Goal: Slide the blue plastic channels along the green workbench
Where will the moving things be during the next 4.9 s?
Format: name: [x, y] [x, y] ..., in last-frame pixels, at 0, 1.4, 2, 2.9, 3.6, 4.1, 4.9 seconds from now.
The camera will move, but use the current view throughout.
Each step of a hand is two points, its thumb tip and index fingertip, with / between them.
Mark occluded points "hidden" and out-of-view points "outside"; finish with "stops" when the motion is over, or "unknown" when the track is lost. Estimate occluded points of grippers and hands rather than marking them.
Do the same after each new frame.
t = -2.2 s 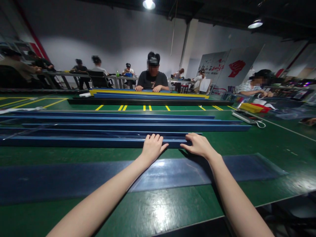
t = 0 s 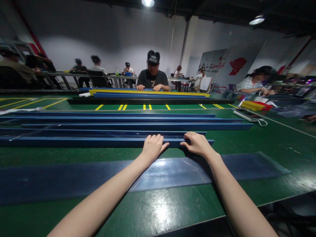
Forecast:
left hand: [168, 144]/[161, 142] [168, 144]/[161, 142] [168, 144]/[161, 143] [168, 143]/[162, 141] [168, 143]/[162, 141] [168, 143]/[162, 141] [153, 145]/[151, 142]
right hand: [182, 142]/[186, 143] [180, 145]/[178, 139] [179, 144]/[177, 138] [178, 145]/[176, 139] [179, 144]/[177, 139] [178, 142]/[178, 141] [172, 139]/[177, 144]

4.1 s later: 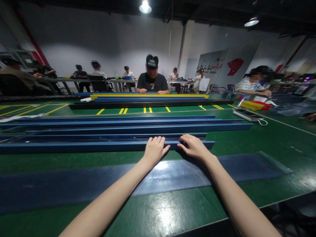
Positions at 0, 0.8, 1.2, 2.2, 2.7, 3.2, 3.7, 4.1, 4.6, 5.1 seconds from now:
left hand: [169, 146]/[164, 143] [155, 148]/[152, 145] [154, 148]/[148, 145] [155, 148]/[148, 143] [155, 148]/[150, 140] [155, 147]/[148, 143] stops
right hand: [179, 144]/[180, 144] [174, 141]/[178, 146] [164, 138]/[170, 145] [165, 145]/[170, 145] [176, 144]/[181, 144] [174, 144]/[179, 144] [170, 145]/[174, 144] stops

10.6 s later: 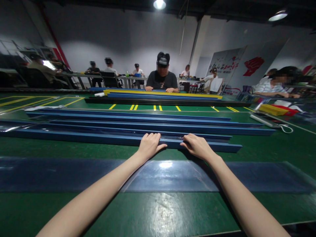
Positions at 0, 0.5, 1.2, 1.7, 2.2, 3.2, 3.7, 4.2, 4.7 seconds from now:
long blue plastic channel: [119, 138] [119, 137] [119, 137] [120, 137] [125, 137] stops
right hand: [181, 144]/[183, 143] [182, 143]/[184, 144] [178, 143]/[179, 144] [180, 142]/[181, 143] [192, 142]/[193, 144] [178, 144]/[180, 142] stops

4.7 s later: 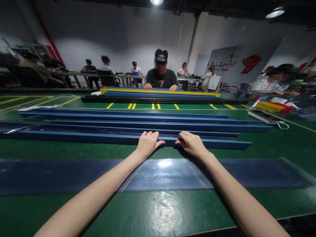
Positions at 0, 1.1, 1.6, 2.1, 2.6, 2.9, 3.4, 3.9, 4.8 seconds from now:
right hand: [177, 141]/[180, 141] [176, 141]/[180, 140] [178, 140]/[181, 141] [187, 140]/[191, 141] [182, 141]/[185, 141] [178, 141]/[182, 141] [178, 141]/[183, 141] [178, 141]/[183, 141] [178, 142]/[180, 139]

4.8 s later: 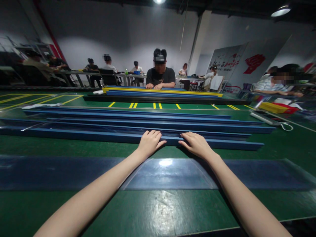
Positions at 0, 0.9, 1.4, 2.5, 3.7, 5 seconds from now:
right hand: [180, 142]/[181, 139] [180, 142]/[181, 139] [179, 142]/[181, 139] [180, 142]/[180, 139] [179, 141]/[181, 139] [190, 141]/[192, 142]

